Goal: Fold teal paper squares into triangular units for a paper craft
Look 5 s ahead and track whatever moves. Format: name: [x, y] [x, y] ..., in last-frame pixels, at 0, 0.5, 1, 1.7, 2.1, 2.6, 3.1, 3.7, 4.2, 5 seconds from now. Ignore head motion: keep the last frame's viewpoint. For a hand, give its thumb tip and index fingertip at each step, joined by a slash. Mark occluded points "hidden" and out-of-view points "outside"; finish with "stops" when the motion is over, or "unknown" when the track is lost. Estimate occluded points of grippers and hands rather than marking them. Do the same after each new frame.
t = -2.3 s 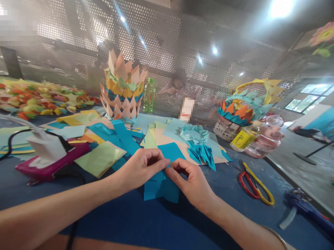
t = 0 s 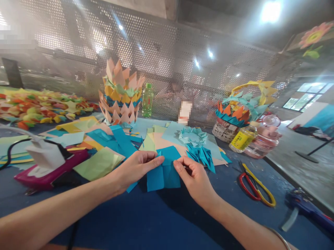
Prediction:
teal paper origami piece: [163, 172] [162, 172] [161, 174] [159, 171] [161, 174] [165, 177] [177, 165] [172, 156] stops
right hand: [173, 161]/[177, 173] [170, 164]/[176, 174] [170, 165]/[173, 172] [164, 182]/[161, 177] [173, 168]/[173, 157] [171, 162]/[173, 170] [182, 152]/[180, 155] [174, 159]/[174, 162] [173, 161]/[174, 165] [168, 168]/[171, 165]

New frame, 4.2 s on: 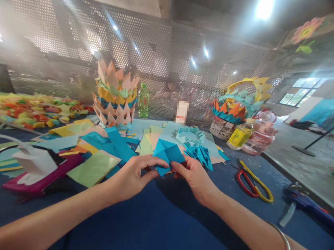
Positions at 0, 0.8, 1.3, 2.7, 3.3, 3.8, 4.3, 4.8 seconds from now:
right hand: [168, 162]/[170, 166] [164, 170]/[166, 166] [162, 173]/[165, 174] [161, 173]/[163, 176] [159, 174]/[166, 181] [163, 171]/[168, 177] [160, 174]/[162, 179] [159, 175]/[163, 180]

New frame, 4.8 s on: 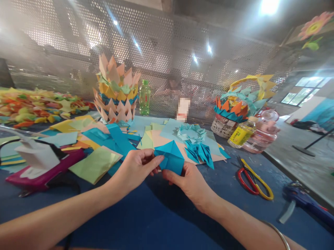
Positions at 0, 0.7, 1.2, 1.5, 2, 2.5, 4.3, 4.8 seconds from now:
teal paper origami piece: [170, 157] [171, 158] [170, 158] [170, 158] [166, 173] [176, 191] [178, 184] [179, 185]
left hand: [165, 158]/[157, 168] [166, 159]/[160, 173] [165, 159]/[156, 169] [170, 164]/[162, 168] [168, 173]/[165, 173] [166, 191]/[175, 195] [176, 189]/[178, 199] [174, 193]/[177, 203]
right hand: [161, 171]/[165, 176] [160, 169]/[166, 177] [162, 170]/[168, 177] [161, 170]/[163, 176] [181, 181]/[170, 177] [189, 201]/[179, 211] [188, 198]/[184, 185] [185, 203]/[181, 183]

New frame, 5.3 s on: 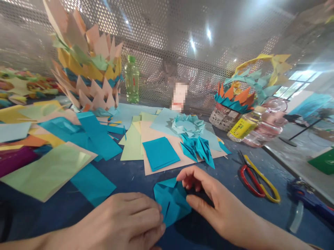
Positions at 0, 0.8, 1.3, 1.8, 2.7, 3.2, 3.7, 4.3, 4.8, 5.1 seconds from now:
left hand: [166, 237]/[170, 233] [164, 241]/[168, 235] [163, 238]/[168, 234] [159, 235]/[167, 236] [169, 243]/[175, 228] [167, 237]/[171, 229] [169, 240]/[171, 230] [169, 239]/[174, 229] [171, 238]/[172, 232] [170, 240]/[174, 232]
right hand: [191, 194]/[180, 181] [200, 221]/[171, 216] [183, 217]/[179, 227] [174, 217]/[183, 219] [173, 209]/[181, 211] [171, 211]/[182, 210] [172, 208]/[181, 211] [177, 203]/[186, 200] [182, 200]/[185, 193] [178, 204]/[182, 187]

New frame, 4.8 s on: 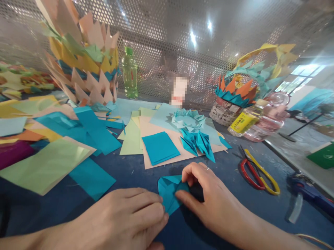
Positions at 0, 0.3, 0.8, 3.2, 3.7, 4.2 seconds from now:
teal paper origami piece: [171, 192] [172, 191] [172, 194] [167, 211] [162, 197] [162, 197]
left hand: [170, 228]/[171, 222] [169, 230]/[174, 223] [169, 231]/[173, 225] [154, 224]/[159, 215] [150, 214]/[156, 202] [149, 213]/[154, 206]
right hand: [182, 193]/[184, 186] [177, 196]/[182, 180] [187, 186]/[183, 179] [189, 186]/[180, 184] [170, 216]/[170, 201] [170, 207]/[171, 207]

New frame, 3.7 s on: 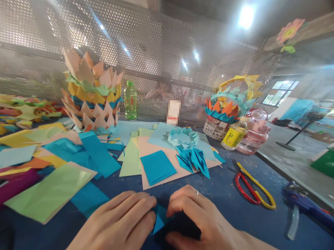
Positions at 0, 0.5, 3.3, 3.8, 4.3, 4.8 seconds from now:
right hand: [169, 238]/[168, 221] [168, 227]/[168, 227] [168, 230]/[169, 229] [166, 230]/[171, 231] [169, 221]/[173, 225] [169, 220]/[173, 224]

